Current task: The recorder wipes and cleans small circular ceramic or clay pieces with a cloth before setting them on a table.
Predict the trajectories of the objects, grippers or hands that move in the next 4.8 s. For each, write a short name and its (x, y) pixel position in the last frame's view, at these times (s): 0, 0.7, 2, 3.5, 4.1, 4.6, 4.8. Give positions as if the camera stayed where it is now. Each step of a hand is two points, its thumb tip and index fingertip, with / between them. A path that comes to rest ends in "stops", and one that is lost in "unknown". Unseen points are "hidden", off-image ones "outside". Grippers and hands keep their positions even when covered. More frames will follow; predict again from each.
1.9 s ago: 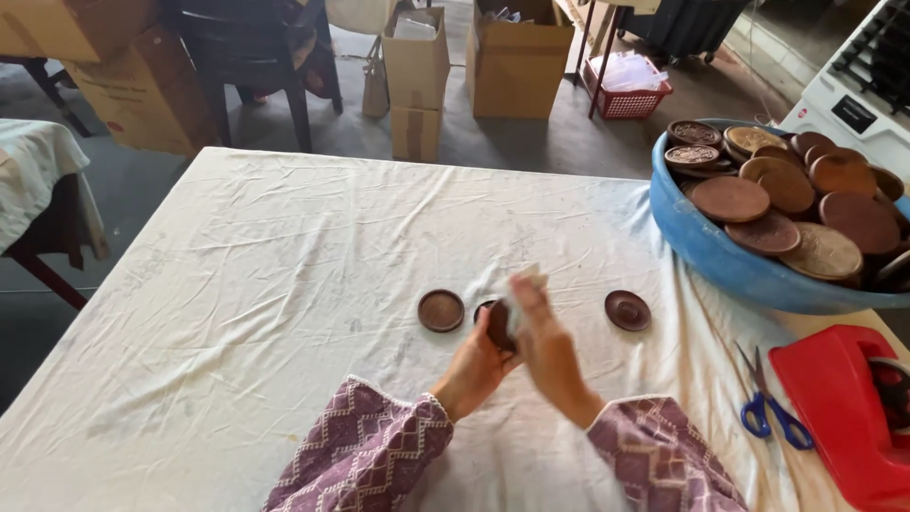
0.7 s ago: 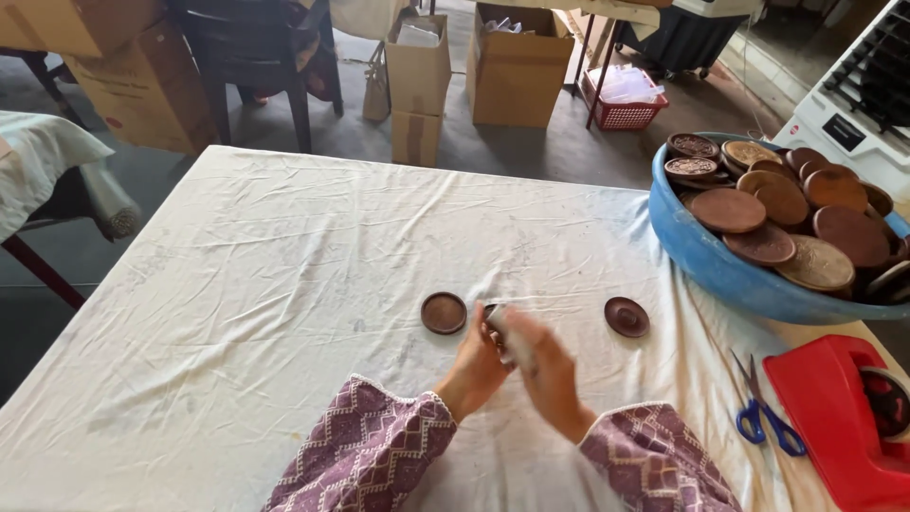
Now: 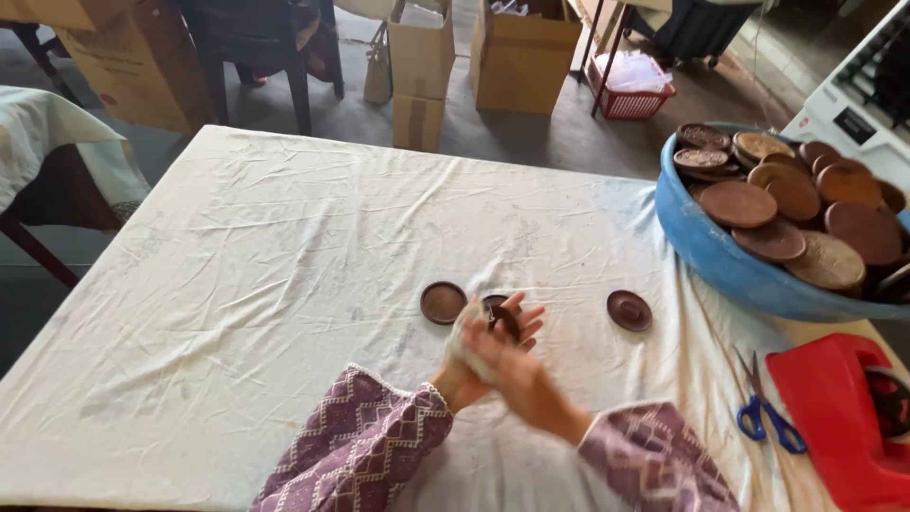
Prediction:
small off-white cloth: (466, 338) (492, 308) (504, 334) (618, 299) (559, 301) (497, 303) (490, 317)
small dark brown round dish: (503, 326) (487, 336) (490, 325) (478, 306) stops
small dark brown round dish: (628, 310) (628, 310) (628, 310) (623, 305) (548, 328) (492, 317) (489, 306)
left hand: (481, 299)/(526, 298) (476, 298)/(519, 295) (457, 292)/(505, 289) (504, 317)/(485, 260) (467, 287)/(488, 279) (469, 292)/(510, 283) (471, 288)/(506, 274)
right hand: (493, 358)/(474, 328) (497, 348)/(481, 318) (491, 355)/(488, 310) (594, 312)/(619, 284) (539, 315)/(545, 292) (501, 341)/(490, 303) (507, 342)/(489, 309)

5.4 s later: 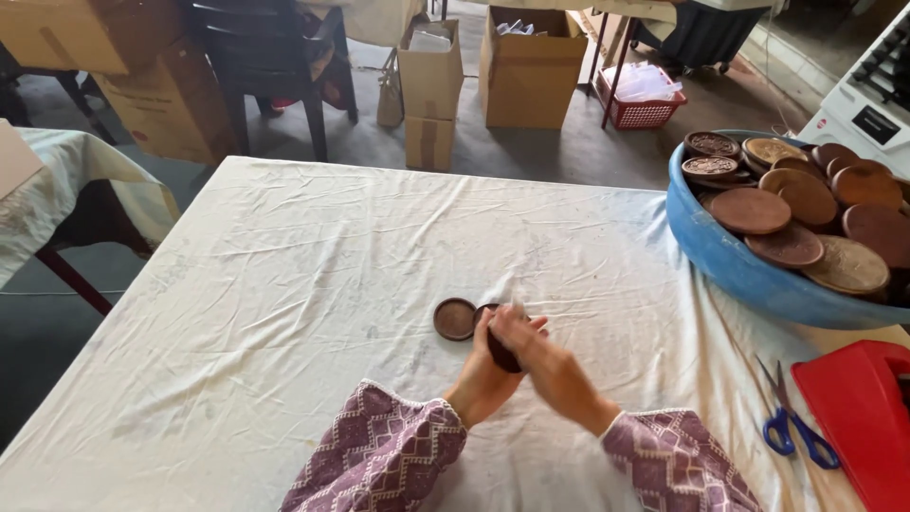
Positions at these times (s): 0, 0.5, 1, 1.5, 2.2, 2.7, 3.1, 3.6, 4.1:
small off-white cloth: (509, 313) (484, 328) (492, 329) (500, 320) (577, 305) (512, 326) (541, 317) (545, 323) (494, 324)
small dark brown round dish: (506, 346) (514, 331) (507, 329) (508, 328) (507, 337) (540, 322) (508, 325) (506, 348) (499, 353)
left hand: (487, 315)/(519, 304) (490, 310)/(534, 307) (480, 304)/(526, 300) (475, 305)/(521, 303) (504, 315)/(517, 317) (483, 313)/(530, 317) (507, 322)/(515, 311) (487, 315)/(521, 305) (470, 310)/(514, 300)
right hand: (522, 347)/(499, 314) (506, 359)/(478, 339) (514, 351)/(498, 324) (509, 362)/(492, 335) (568, 325)/(567, 300) (515, 353)/(494, 327) (545, 329)/(535, 300) (533, 341)/(526, 318) (510, 362)/(491, 327)

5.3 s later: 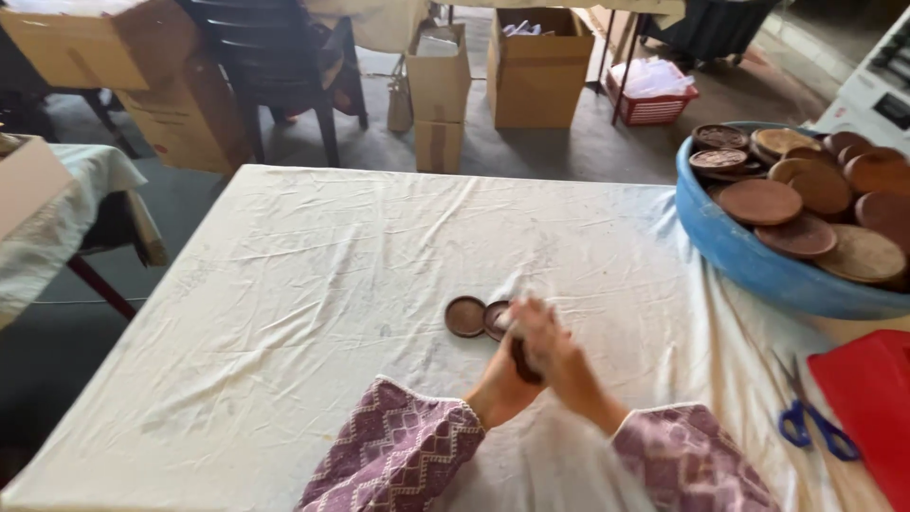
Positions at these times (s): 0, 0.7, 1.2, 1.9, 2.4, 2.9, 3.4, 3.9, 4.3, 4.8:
small off-white cloth: (515, 314) (497, 318) (502, 338) (518, 313) (593, 315) (533, 317) (519, 340) (515, 329) (549, 306) (568, 322)
small dark brown round dish: (526, 357) (525, 331) (525, 333) (517, 345) (543, 327) (530, 343) (530, 356) (519, 361) (522, 343) (479, 331)
left hand: (510, 312)/(544, 306) (510, 317)/(544, 309) (501, 307)/(531, 294) (510, 312)/(546, 303) (528, 315)/(546, 297) (510, 310)/(544, 310) (515, 317)/(546, 325) (493, 309)/(547, 307) (498, 300)/(530, 294) (513, 302)/(512, 286)
right hand: (530, 337)/(513, 306) (529, 334)/(523, 291) (521, 359)/(505, 324) (521, 356)/(504, 325) (560, 322)/(562, 304) (540, 325)/(533, 293) (535, 346)/(522, 318) (517, 368)/(500, 347) (548, 320)/(538, 308) (577, 309)/(555, 296)

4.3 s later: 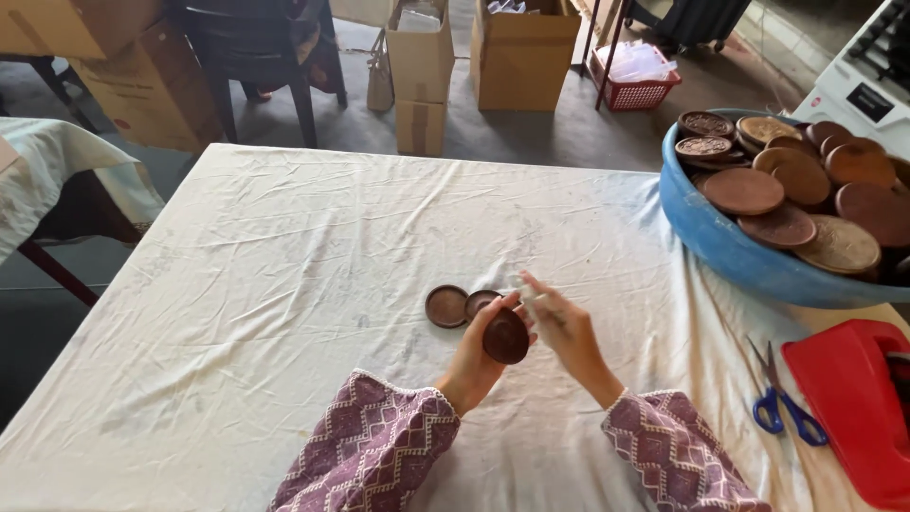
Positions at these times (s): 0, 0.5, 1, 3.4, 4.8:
small off-white cloth: (532, 299) (550, 314) (546, 328) (563, 312) (568, 319)
small dark brown round dish: (506, 336) (462, 325) hidden (454, 341) (454, 341)
left hand: (480, 294)/(513, 287) (494, 295)/(493, 279) (501, 306)/(506, 299) outside unknown
right hand: (530, 314)/(521, 301) (560, 301)/(537, 289) (549, 317)/(531, 307) (566, 301)/(558, 291) (571, 307)/(562, 296)

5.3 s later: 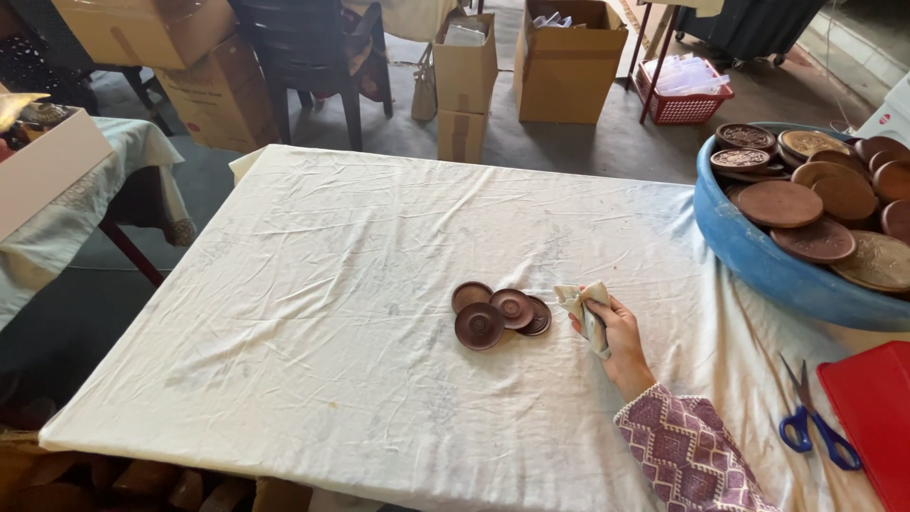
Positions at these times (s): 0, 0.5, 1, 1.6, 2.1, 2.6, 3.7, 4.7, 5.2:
small off-white cloth: (586, 313) (585, 314) (587, 305) (592, 309) (594, 303) (534, 317) (592, 297) (543, 321) (549, 308)
brown bowl-shaped holder: hidden hidden (499, 316) (544, 327) (566, 326) (512, 316) (563, 324) (563, 302) hidden
right hand: (588, 301)/(581, 291) (591, 299)/(584, 291) (599, 291)/(584, 281) (587, 292)/(567, 290) (580, 293)/(575, 284) (568, 324)/(556, 307) (602, 287)/(578, 286) (555, 324)/(558, 288) (545, 318)/(547, 276)

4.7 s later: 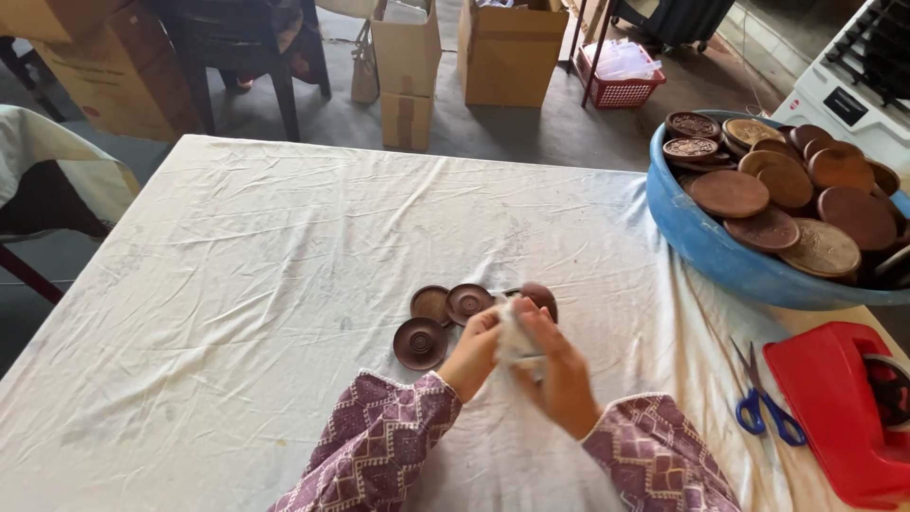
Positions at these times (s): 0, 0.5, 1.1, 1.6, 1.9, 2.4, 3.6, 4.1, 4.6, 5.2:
small off-white cloth: (516, 338) (521, 323) (516, 315) (543, 290) (504, 313) (560, 296) (542, 322) (541, 309) (525, 307) (563, 298)
brown bowl-shaped holder: (533, 313) hidden hidden (534, 333) (521, 310) (536, 334) (496, 329) (512, 363) (506, 358) (520, 332)
left hand: (516, 317)/(533, 310) (503, 303)/(520, 293) (536, 331)/(549, 321) (518, 315)/(535, 311) (497, 304)/(518, 298) (525, 322)/(540, 319) (467, 303)/(496, 289) (473, 312)/(487, 302) (485, 332)/(493, 318) (470, 295)/(471, 285)
right hand: (528, 340)/(532, 304) (517, 334)/(518, 290) (543, 307)/(545, 278) (534, 307)/(537, 278) (501, 346)/(496, 313) (566, 299)/(554, 292) (547, 339)/(553, 307) (551, 331)/(542, 310) (563, 319)/(541, 308) (553, 311)/(546, 297)

